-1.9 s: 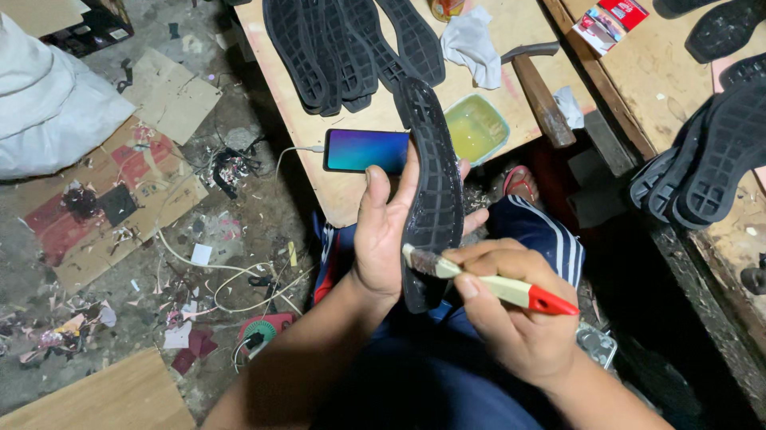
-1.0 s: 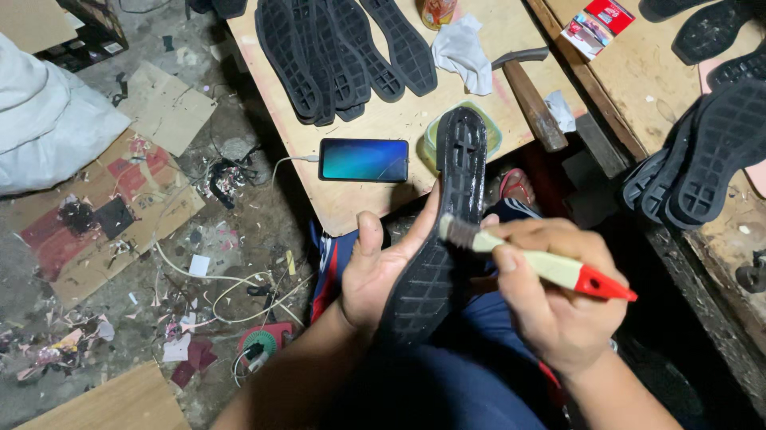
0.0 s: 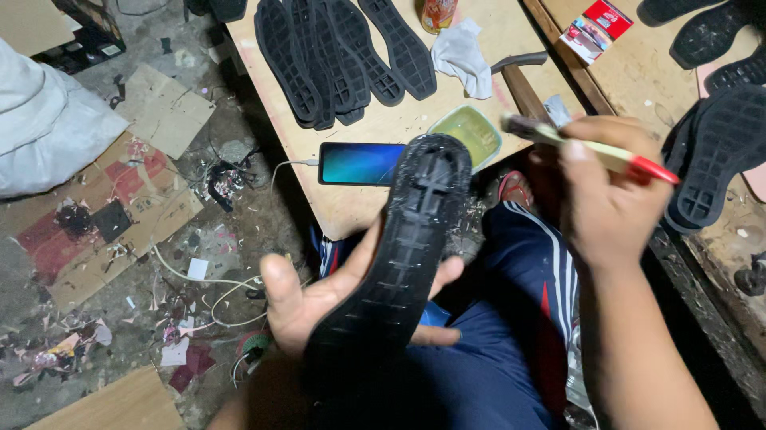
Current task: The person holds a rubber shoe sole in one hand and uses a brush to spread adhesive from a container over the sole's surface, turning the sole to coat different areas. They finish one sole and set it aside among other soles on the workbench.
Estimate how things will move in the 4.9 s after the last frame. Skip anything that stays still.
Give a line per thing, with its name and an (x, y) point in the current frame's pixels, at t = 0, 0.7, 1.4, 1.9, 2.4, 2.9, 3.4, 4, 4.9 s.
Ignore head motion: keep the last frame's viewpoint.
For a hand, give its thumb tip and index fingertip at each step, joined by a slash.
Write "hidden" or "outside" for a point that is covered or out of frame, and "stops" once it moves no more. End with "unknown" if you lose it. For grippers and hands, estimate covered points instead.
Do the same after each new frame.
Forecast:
black rubber shoe sole: (395, 269) (371, 268) (408, 267) (414, 271) (414, 280) (399, 283) (393, 278) (415, 228) (438, 206)
brush with cream and red handle: (589, 149) (498, 144) (499, 227) (509, 223) (537, 200) (542, 217) (453, 312) (452, 298) (479, 241)
left hand: (261, 257)/(408, 208) (295, 226)/(383, 191) (347, 234)/(413, 190) (342, 247)/(423, 207) (342, 250)/(425, 211) (323, 247)/(420, 208) (327, 236)/(411, 205) (345, 182)/(427, 166) (372, 157)/(444, 140)
right hand: (575, 148)/(580, 136) (498, 145)/(500, 136) (486, 228)/(490, 217) (493, 230)/(503, 209) (520, 201)/(533, 192) (529, 207)/(542, 199) (437, 318)/(438, 306) (437, 299)/(439, 281) (460, 248)/(469, 231)

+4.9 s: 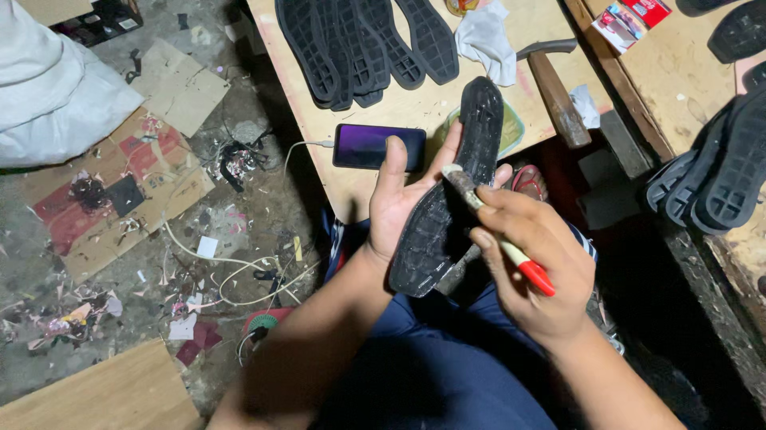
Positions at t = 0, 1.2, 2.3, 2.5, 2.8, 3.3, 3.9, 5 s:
black rubber shoe sole: (455, 193) (377, 194) (415, 185) (421, 176) (411, 157) (411, 154) (429, 227) (420, 274)
brush with cream and red handle: (497, 229) (504, 124) (531, 221) (524, 216) (475, 304) (533, 350) (541, 226) (588, 191)
left hand: (389, 140)/(465, 125) (307, 161)/(396, 133) (326, 158)/(429, 128) (336, 149)/(435, 125) (323, 130)/(415, 92) (308, 144)/(411, 95) (341, 190)/(451, 168) (342, 235)/(451, 212)
right hand: (476, 236)/(487, 219) (491, 134)/(497, 120) (498, 228)/(503, 205) (491, 223)/(495, 203) (443, 308)/(449, 290) (481, 348)/(488, 323) (504, 221)/(514, 205) (552, 195)/(560, 184)

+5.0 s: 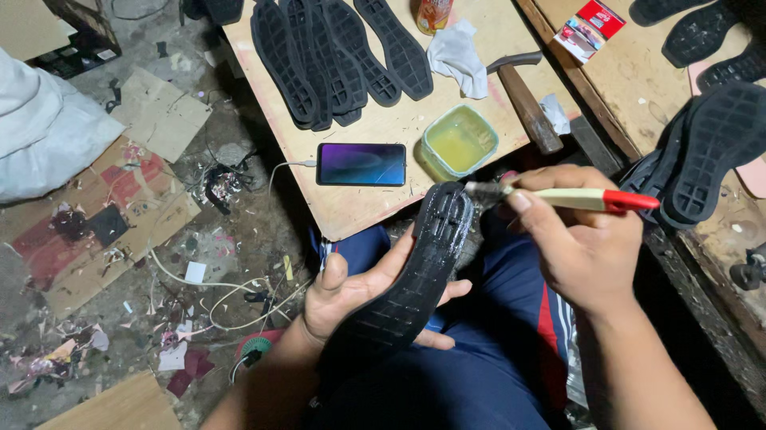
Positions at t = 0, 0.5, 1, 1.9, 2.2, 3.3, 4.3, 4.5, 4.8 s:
black rubber shoe sole: (407, 287) (401, 282) (421, 277) (400, 254) (404, 234) (401, 244) (399, 261) (412, 252) (459, 253)
brush with cream and red handle: (560, 196) (526, 272) (509, 255) (436, 336) (451, 288) (444, 306) (498, 124) stops
left hand: (328, 254)/(434, 223) (322, 251)/(422, 218) (340, 263)/(435, 232) (324, 217)/(411, 180) (334, 190)/(408, 159) (325, 199)/(409, 172) (338, 245)/(405, 197) (362, 229)/(424, 185) (421, 241)/(470, 189)
right hand: (528, 202)/(534, 191) (491, 262)/(495, 251) (475, 265)/(482, 242) (415, 328)/(409, 300) (427, 301)/(424, 279) (427, 299)/(425, 277) (490, 137)/(500, 119) (513, 144)/(512, 151) (510, 254)/(456, 252)

